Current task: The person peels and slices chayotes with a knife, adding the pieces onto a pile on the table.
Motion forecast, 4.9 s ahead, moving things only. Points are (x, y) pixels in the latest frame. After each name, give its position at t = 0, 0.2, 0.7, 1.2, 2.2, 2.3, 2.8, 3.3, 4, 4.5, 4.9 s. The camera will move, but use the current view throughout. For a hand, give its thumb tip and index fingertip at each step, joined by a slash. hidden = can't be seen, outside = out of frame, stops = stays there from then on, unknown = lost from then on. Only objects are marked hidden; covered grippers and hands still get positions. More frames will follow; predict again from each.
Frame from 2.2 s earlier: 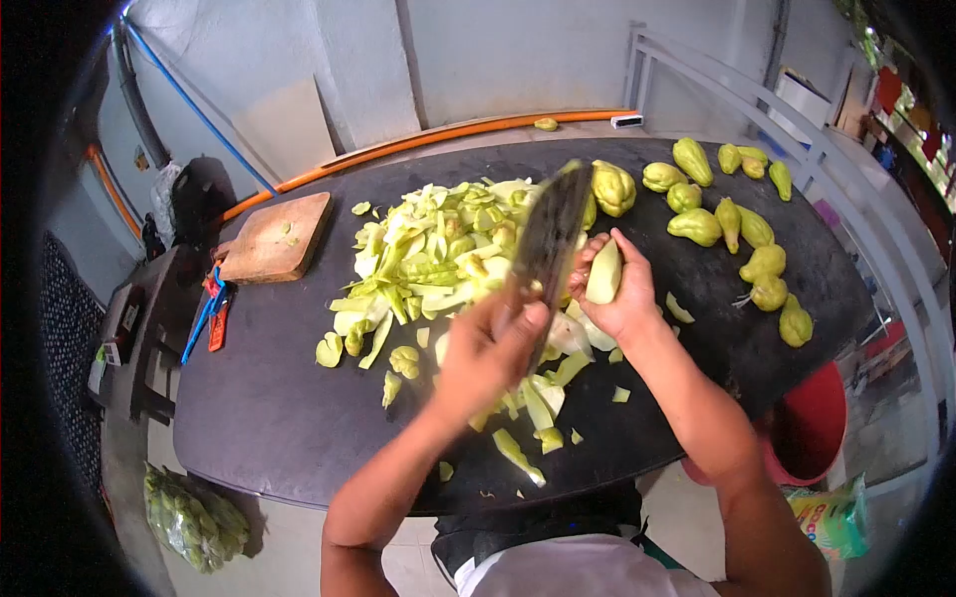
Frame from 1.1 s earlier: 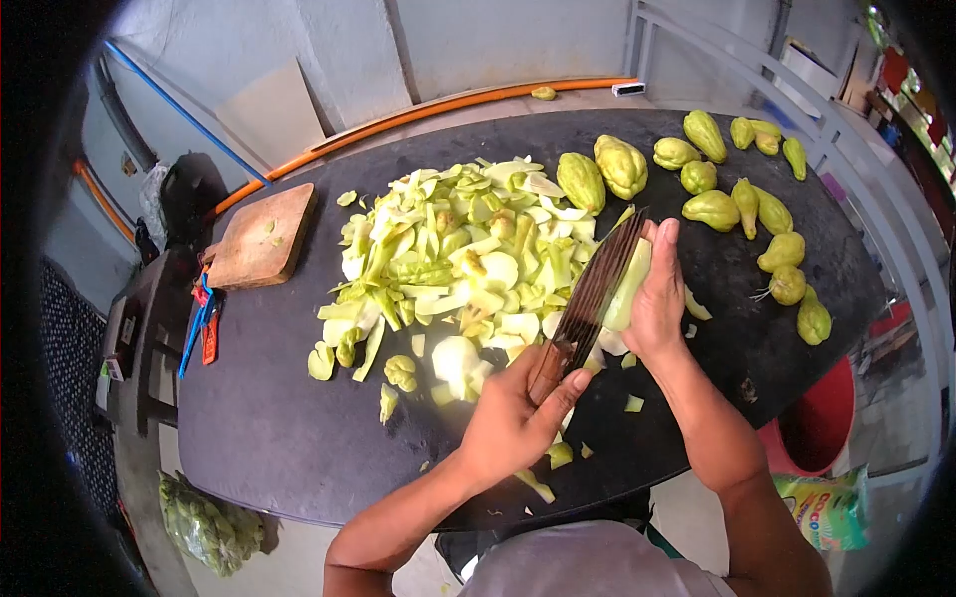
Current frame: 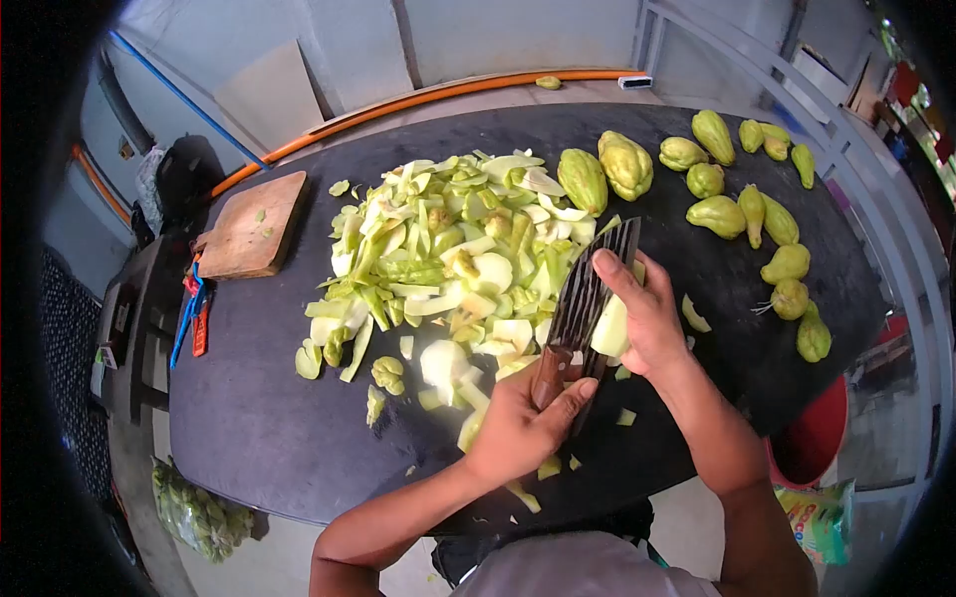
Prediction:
cleaver with wooden handle: (583, 306) (595, 310) (556, 300) (543, 288) (555, 282) (519, 255) (536, 301) (546, 306) (556, 293) (618, 324) (638, 356)
peeled chayote piece: (617, 313) (621, 323) (589, 313) (575, 298) (575, 301) (578, 291) (602, 299) (608, 299) (595, 325) (636, 296) (630, 308)
left hand: (592, 385)/(586, 381) (595, 392)/(588, 395) (561, 381)/(555, 381) (560, 369)/(556, 376) (534, 356)/(510, 350) (506, 341)/(493, 334) (530, 363)/(495, 400) (540, 370)/(513, 403) (562, 367)/(539, 395) (552, 413)/(554, 352) (570, 425)/(581, 364)
right hand: (598, 257)/(588, 247) (603, 257)/(591, 251) (587, 216)/(564, 222) (571, 216)/(547, 216) (578, 319)/(522, 231) (591, 303)/(535, 240) (634, 232)/(580, 245) (637, 238)/(590, 249) (600, 254)/(572, 260) (692, 257)/(613, 249) (706, 270)/(647, 281)

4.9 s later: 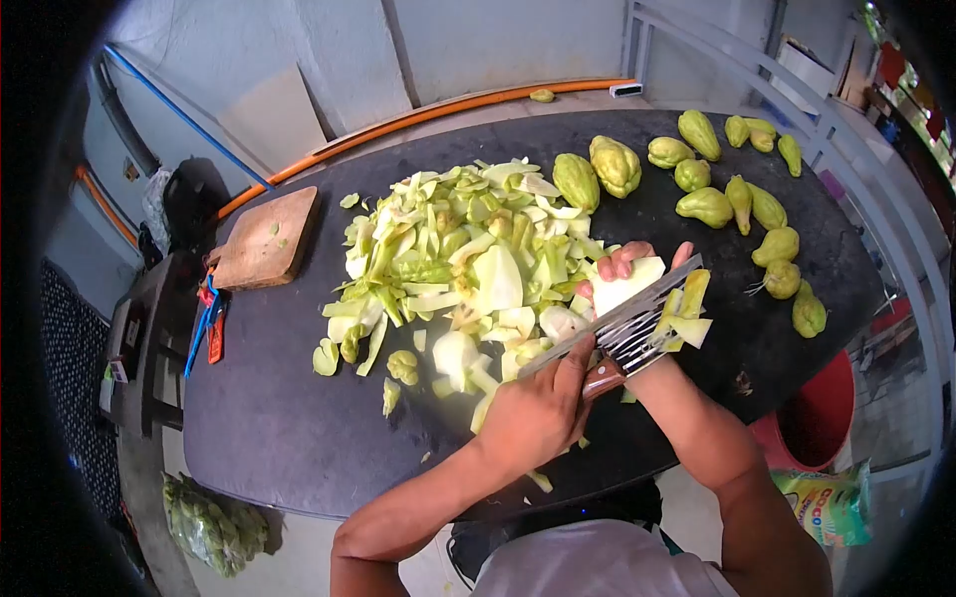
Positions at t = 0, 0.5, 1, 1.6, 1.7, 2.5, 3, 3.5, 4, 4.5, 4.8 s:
cleaver with wooden handle: (633, 328) (629, 323) (592, 288) (483, 283) (489, 319) (424, 290) (406, 280) (403, 291) (371, 291) (342, 313) (317, 306)
peeled chayote piece: (623, 287) (613, 293) (605, 269) (760, 305) (781, 310) (884, 340) hidden hidden hidden hidden hidden
pile of chayote peels and slices: (460, 254) (460, 254) (460, 254) (460, 254) (460, 254) (486, 249) (475, 251) (467, 250) (448, 233) (423, 229) (425, 234)
left hand: (576, 399)/(581, 337) (577, 390)/(579, 328) (550, 359)/(543, 303) (462, 343)/(442, 334) (453, 382)/(431, 365) (402, 332)/(397, 327) (380, 328)/(364, 321) (362, 347)/(354, 343) (333, 331)/(330, 322) (311, 351)/(304, 348) (305, 363)/(287, 358)
right hand: (691, 248)/(635, 259) (672, 257)/(627, 279) (631, 243)/(586, 237) (578, 256)/(576, 258) (595, 245)/(595, 247) (888, 304)/(880, 295) (786, 422)/(787, 418) (750, 383)/(746, 358) (529, 307)/(512, 289) (515, 295)/(499, 277) (613, 386)/(639, 294)

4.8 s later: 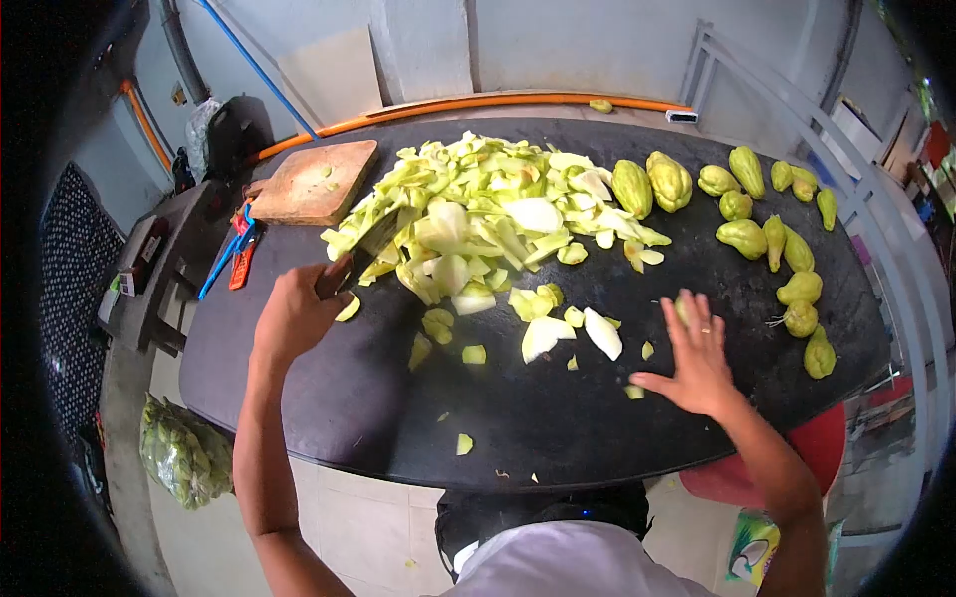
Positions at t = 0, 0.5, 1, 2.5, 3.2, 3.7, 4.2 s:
cleaver with wooden handle: (370, 246) (336, 237) (338, 285) (574, 382) (601, 263) (634, 327) (579, 292)
large green chayote: (669, 181) (669, 181) (669, 181) (668, 183) (614, 309) (596, 277) (596, 300)
left hand: (344, 299)/(326, 291) (319, 293)/(293, 298) (318, 335)/(293, 330) (535, 394)/(541, 366) (568, 334)/(539, 256) (587, 392)/(572, 277) (542, 348)/(517, 261)
right hand: (635, 383)/(675, 301) (411, 279)/(431, 236) (488, 496)/(439, 471) (658, 172)/(674, 181) (605, 279)/(609, 238) (583, 288)/(591, 247) (576, 307)/(587, 275)

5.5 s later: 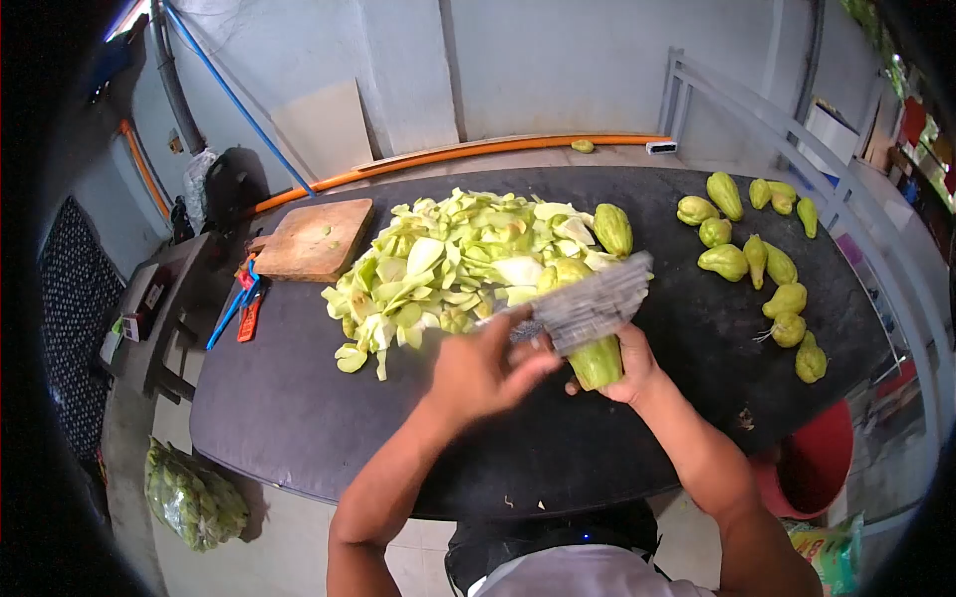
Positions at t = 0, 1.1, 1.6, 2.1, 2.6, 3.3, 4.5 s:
cleaver with wooden handle: (580, 313) (591, 331) (576, 339) (504, 284) (617, 352) (623, 369) (536, 300)
large green chayote: (589, 340) (596, 353) (596, 354) (602, 325) (586, 318) (584, 322) (573, 327)
left hand: (553, 366)/(519, 309) (558, 386)/(531, 312) (545, 386)/(526, 315) (487, 321)/(465, 313) (580, 413)/(556, 344) (580, 430)/(563, 343) (509, 343)/(493, 326)
right hand: (609, 310)/(564, 315) (621, 328)/(573, 331) (607, 329)/(565, 338) (595, 347)/(591, 298) (585, 343)/(594, 308) (576, 345)/(587, 306) (570, 366)/(579, 299)

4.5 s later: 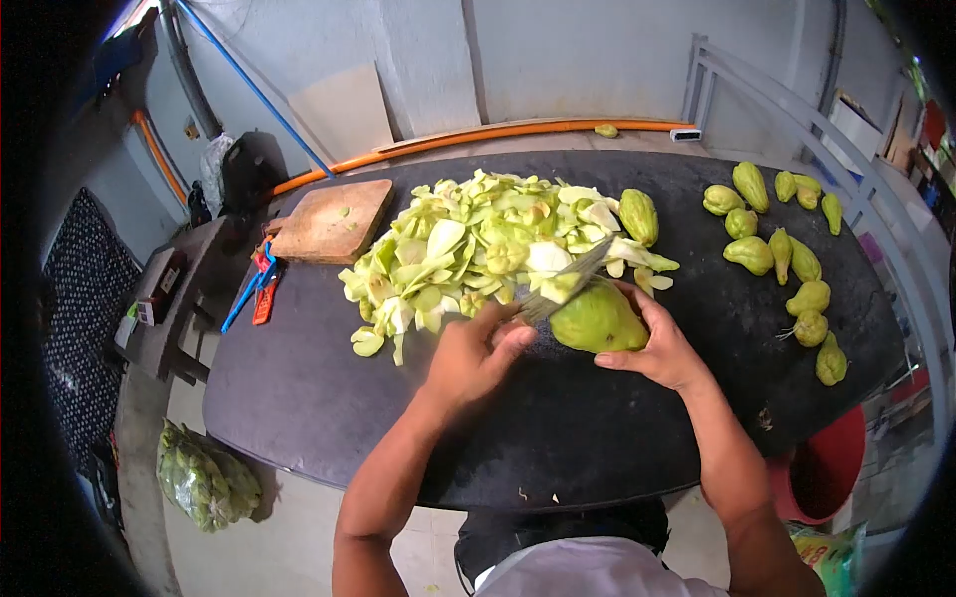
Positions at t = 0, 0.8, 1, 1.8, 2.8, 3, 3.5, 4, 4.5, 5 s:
cleaver with wooden handle: (560, 287) (618, 375) (594, 359) (503, 264) (628, 349) (610, 341) (550, 281) (636, 365) (616, 358) (588, 329)
large green chayote: (597, 316) (601, 322) (599, 322) (694, 268) (627, 305) (629, 297) (632, 313) (625, 304) (614, 302) (616, 333)
left hand: (531, 331)/(514, 312) (569, 425)/(568, 336) (550, 407)/(545, 326) (485, 296)/(474, 293) (596, 402)/(577, 315) (579, 392)/(558, 311) (534, 328)/(508, 301) (602, 412)/(591, 325) (580, 412)/(564, 328) (568, 383)/(547, 306)
right hand: (593, 357)/(604, 288) (596, 350)/(602, 306) (596, 364)/(597, 310) (743, 250)/(689, 230) (655, 287)/(616, 284) (662, 281)/(621, 278) (659, 277)/(621, 276) (652, 278)/(610, 283) (643, 282)/(602, 281) (641, 285)/(600, 284)

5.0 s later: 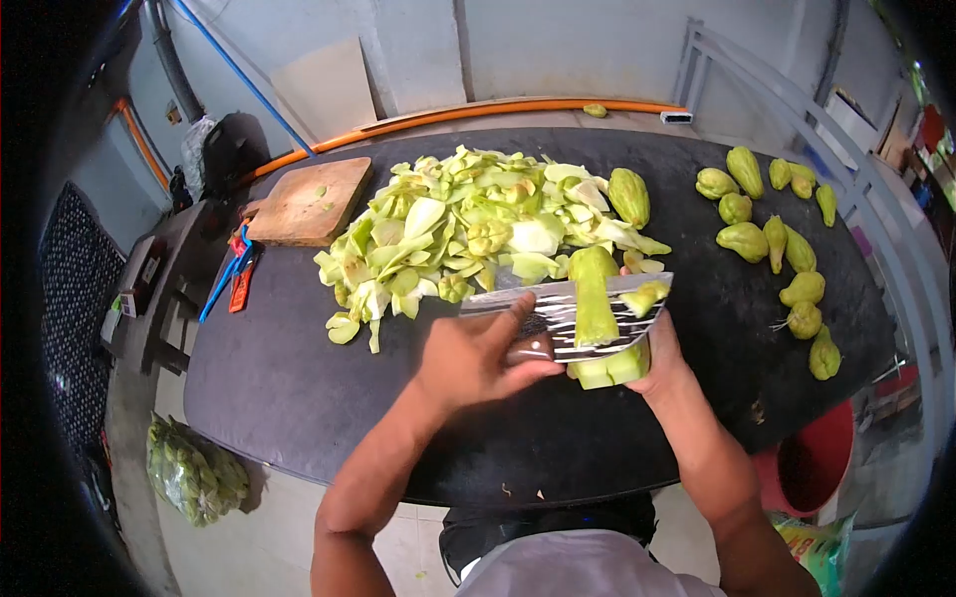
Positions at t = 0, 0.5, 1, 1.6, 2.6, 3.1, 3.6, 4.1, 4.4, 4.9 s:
cleaver with wooden handle: (575, 318) (509, 251) (634, 373) (615, 352) (605, 348) (521, 258) (623, 344) (618, 345) (564, 307) (623, 351)
large green chayote: (605, 321) (617, 304) (625, 301) (625, 293) (616, 286) (605, 324) (634, 285) (631, 289) (637, 304) (624, 284)
left hand: (554, 376)/(531, 292) (492, 293)/(460, 274) (595, 420)/(589, 331) (578, 409)/(566, 316) (563, 399)/(550, 312) (506, 302)/(480, 278) (585, 401)/(571, 310) (576, 397)/(564, 303) (537, 362)/(516, 288) (575, 409)/(564, 314)
right hand: (632, 271)/(589, 269) (646, 268)/(601, 262) (655, 271)/(613, 273) (651, 272)/(613, 268) (641, 268)/(597, 261) (635, 274)/(580, 278) (661, 281)/(619, 266) (663, 276)/(624, 263) (667, 267)/(623, 252) (656, 270)/(608, 261)

